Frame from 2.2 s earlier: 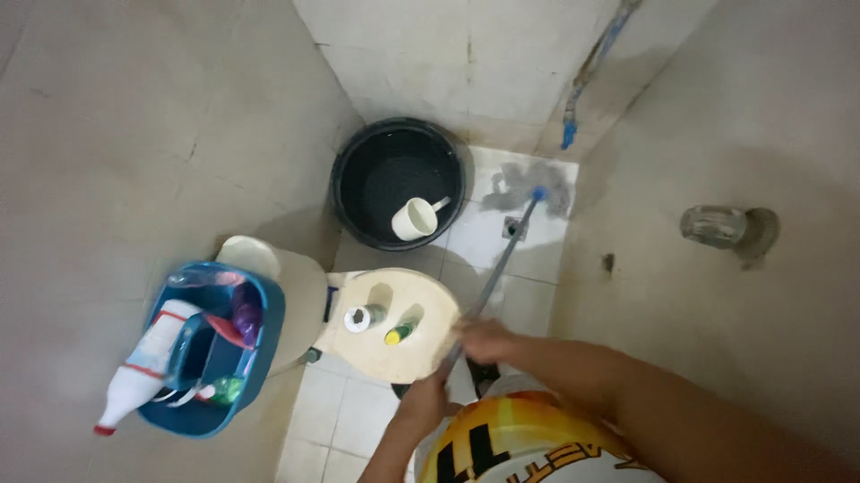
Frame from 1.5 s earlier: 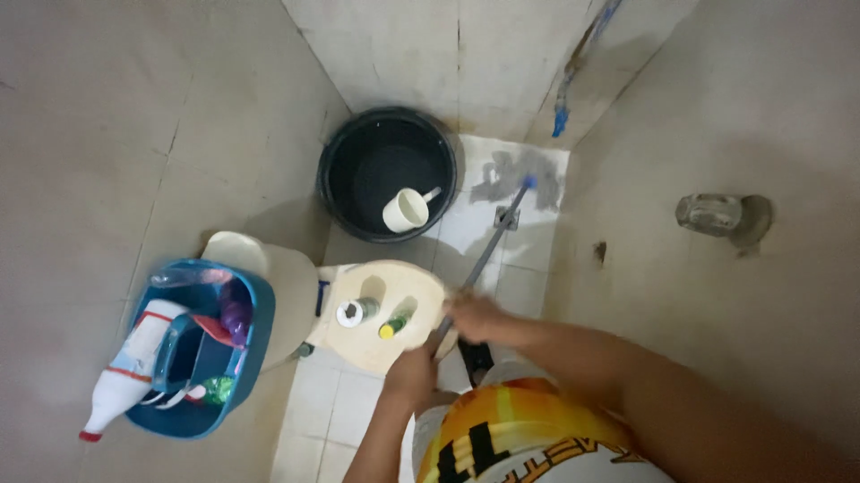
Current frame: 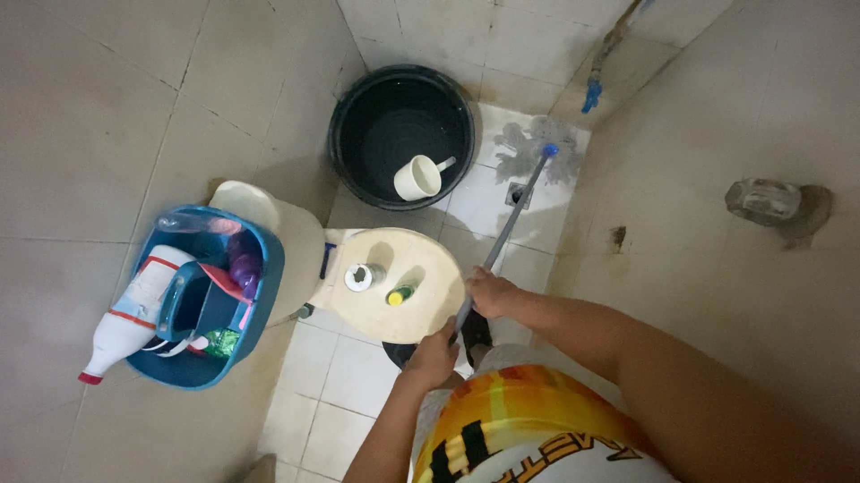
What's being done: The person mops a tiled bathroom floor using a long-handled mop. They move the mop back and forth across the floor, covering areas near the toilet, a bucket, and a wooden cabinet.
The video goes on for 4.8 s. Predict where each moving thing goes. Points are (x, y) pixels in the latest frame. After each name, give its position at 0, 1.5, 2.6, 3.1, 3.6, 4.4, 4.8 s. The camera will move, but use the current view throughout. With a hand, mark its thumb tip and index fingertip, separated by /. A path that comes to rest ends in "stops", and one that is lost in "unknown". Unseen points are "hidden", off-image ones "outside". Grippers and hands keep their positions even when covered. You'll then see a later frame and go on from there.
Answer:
gray long-handled string mop with blue connector: (513, 217) (523, 208) (523, 212) (513, 224) (520, 205) (538, 226) (522, 268)
left hand: (455, 348)/(451, 317) (442, 360)/(454, 323) (465, 354)/(469, 303) (440, 372)/(441, 339) (459, 347)/(456, 311) (448, 354)/(450, 333) (461, 354)/(465, 357)
right hand: (478, 306)/(468, 281) (478, 300)/(475, 291) (478, 307)/(476, 276) (457, 323)/(461, 295) (468, 288)/(467, 268) (476, 305)/(472, 284) (464, 326)/(471, 313)

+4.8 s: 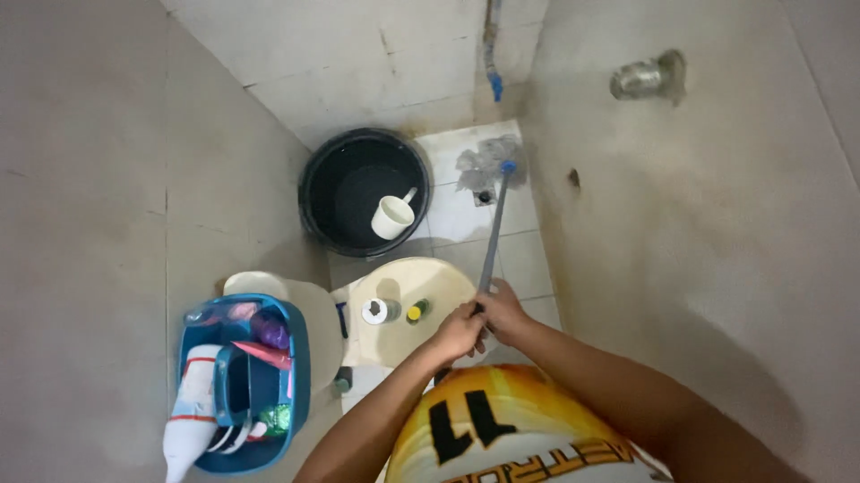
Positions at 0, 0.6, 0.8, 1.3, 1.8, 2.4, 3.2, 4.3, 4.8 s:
gray long-handled string mop with blue connector: (497, 223) (524, 295) (540, 343) (572, 358) (618, 443) (540, 318) (514, 280) (523, 321) (518, 289)
left hand: (482, 314)/(487, 317) (545, 434)/(566, 397) (575, 458)/(595, 438) (593, 418)/(596, 405) outside (578, 419)/(579, 408) (535, 362)/(535, 347) (539, 416)/(540, 409) (544, 371)/(543, 369)
right hand: (475, 293)/(477, 283) (563, 440)/(554, 441) outside outside outside outside (580, 462)/(585, 441) outside outside

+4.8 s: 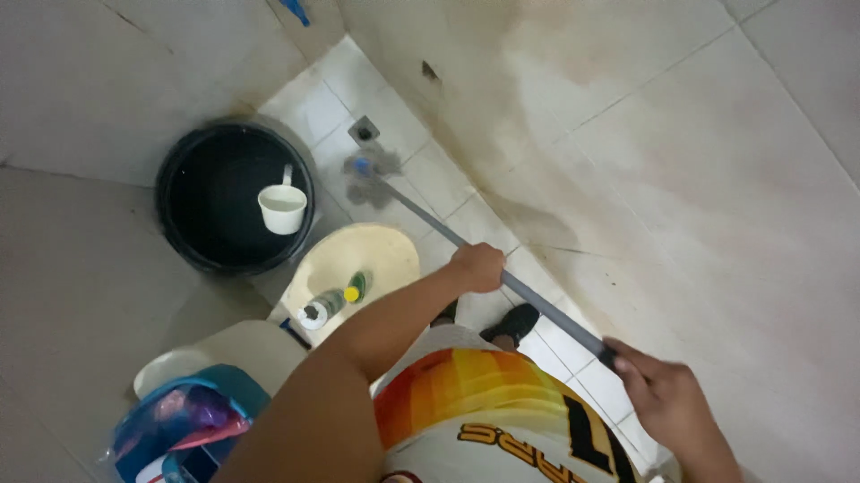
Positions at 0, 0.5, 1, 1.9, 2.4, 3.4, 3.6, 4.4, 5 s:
gray long-handled string mop with blue connector: (427, 217) (403, 213) (460, 248) (445, 249) (419, 229) (441, 241) (454, 240) (462, 233) (521, 302)
left hand: (492, 276)/(492, 273) (475, 277)/(471, 276) (526, 311)/(523, 305) (496, 305)/(498, 299) (475, 292)/(480, 280) (498, 311)/(501, 294) (509, 304)/(514, 290) (517, 294)/(514, 283) (555, 275)/(549, 268)
right hand: (611, 355)/(608, 346) (565, 358)/(561, 336) (626, 379)/(624, 369) (591, 378)/(590, 367) (572, 362)/(570, 351) (589, 397)/(591, 381) (600, 382)/(598, 367) (622, 378)/(616, 356) (710, 352)/(691, 342)

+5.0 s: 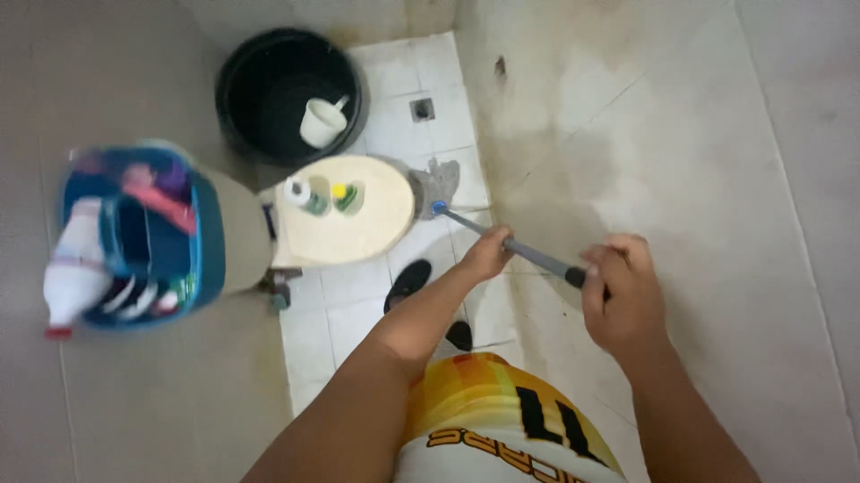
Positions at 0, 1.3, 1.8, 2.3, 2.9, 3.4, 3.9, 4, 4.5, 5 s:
gray long-handled string mop with blue connector: (473, 225) (347, 458) (363, 431) (371, 415) (330, 436) (337, 395) (332, 382) (331, 398) (323, 476) (328, 413)
left hand: (513, 251)/(512, 243) (373, 424)/(364, 419) (415, 354)/(411, 358) (444, 363)/(437, 359) (406, 374)/(400, 370) (415, 354)/(413, 352) (413, 339)/(410, 339) (410, 345)/(407, 347) (393, 404)/(390, 407) (411, 356)/(403, 350)
right hand: (600, 269)/(588, 256) (348, 441)/(337, 447) (447, 381)/(474, 395) (514, 434)/(542, 435) outside/(486, 480) outside outside outside (436, 459)/(462, 451) (455, 478)/(489, 456)

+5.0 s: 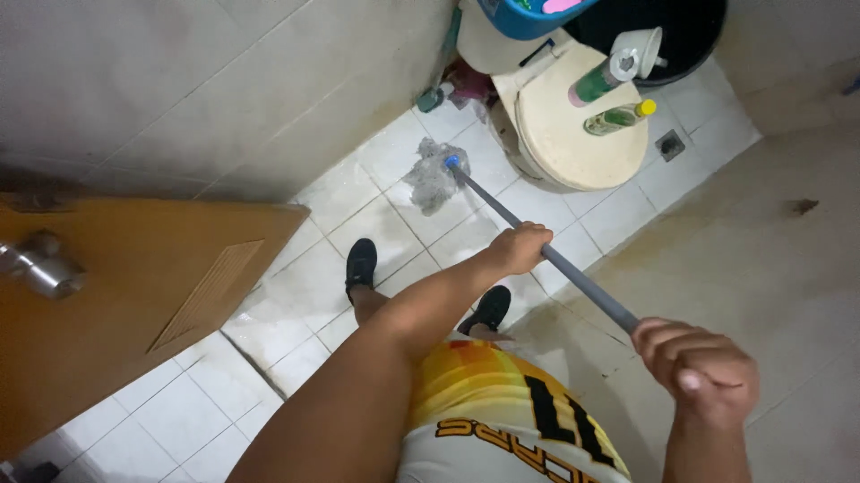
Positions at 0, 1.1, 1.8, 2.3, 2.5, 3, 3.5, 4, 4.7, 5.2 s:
gray long-handled string mop with blue connector: (496, 205) (487, 226) (346, 278) (400, 255) (391, 264) (330, 308) (468, 265) (440, 300) (418, 300) (427, 362)
left hand: (543, 255)/(543, 245) (577, 273)/(571, 271) (430, 280)/(431, 274) (489, 271)/(485, 264) (481, 271)/(476, 265) (411, 288)/(402, 283) (546, 251)/(536, 239) (501, 257)/(491, 250) (480, 238)/(472, 231) (470, 291)/(465, 289)
right hand: (689, 375)/(695, 393) (776, 409)/(777, 414) (579, 316)/(593, 337) (604, 350)/(639, 370) (589, 362)/(623, 364) (496, 311)/(525, 318) (722, 285)/(742, 303) (644, 289)/(669, 288) (641, 274)/(658, 269) (553, 271)/(589, 268)

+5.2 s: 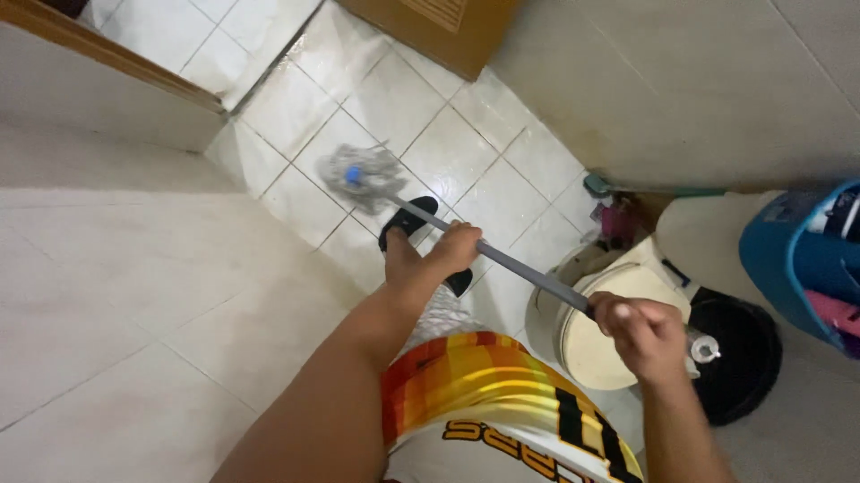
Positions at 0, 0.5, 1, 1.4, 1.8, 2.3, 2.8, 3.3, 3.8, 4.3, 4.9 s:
gray long-handled string mop with blue connector: (419, 213) (521, 203) (483, 185) (519, 217) (497, 165) (503, 153) (530, 189) (531, 206) (516, 165) (520, 183) (540, 223)
left hand: (475, 247)/(475, 242) (553, 266)/(558, 260) (517, 254)/(523, 249) (540, 292)/(545, 285) (523, 235)/(522, 236) (515, 225)/(515, 208) (515, 258)/(518, 248) (549, 296)/(539, 286) (525, 241)/(525, 229) (521, 262)/(526, 250) (552, 307)/(554, 298)
right hand: (620, 305)/(628, 339) (688, 390)/(675, 421) (660, 360)/(661, 389) (676, 433)/(662, 456) (641, 340)/(638, 368) (608, 282)/(600, 304) (607, 336)/(601, 358) (644, 388)/(642, 414) (621, 306)/(617, 324) (617, 339)/(610, 355) (678, 417)/(660, 413)

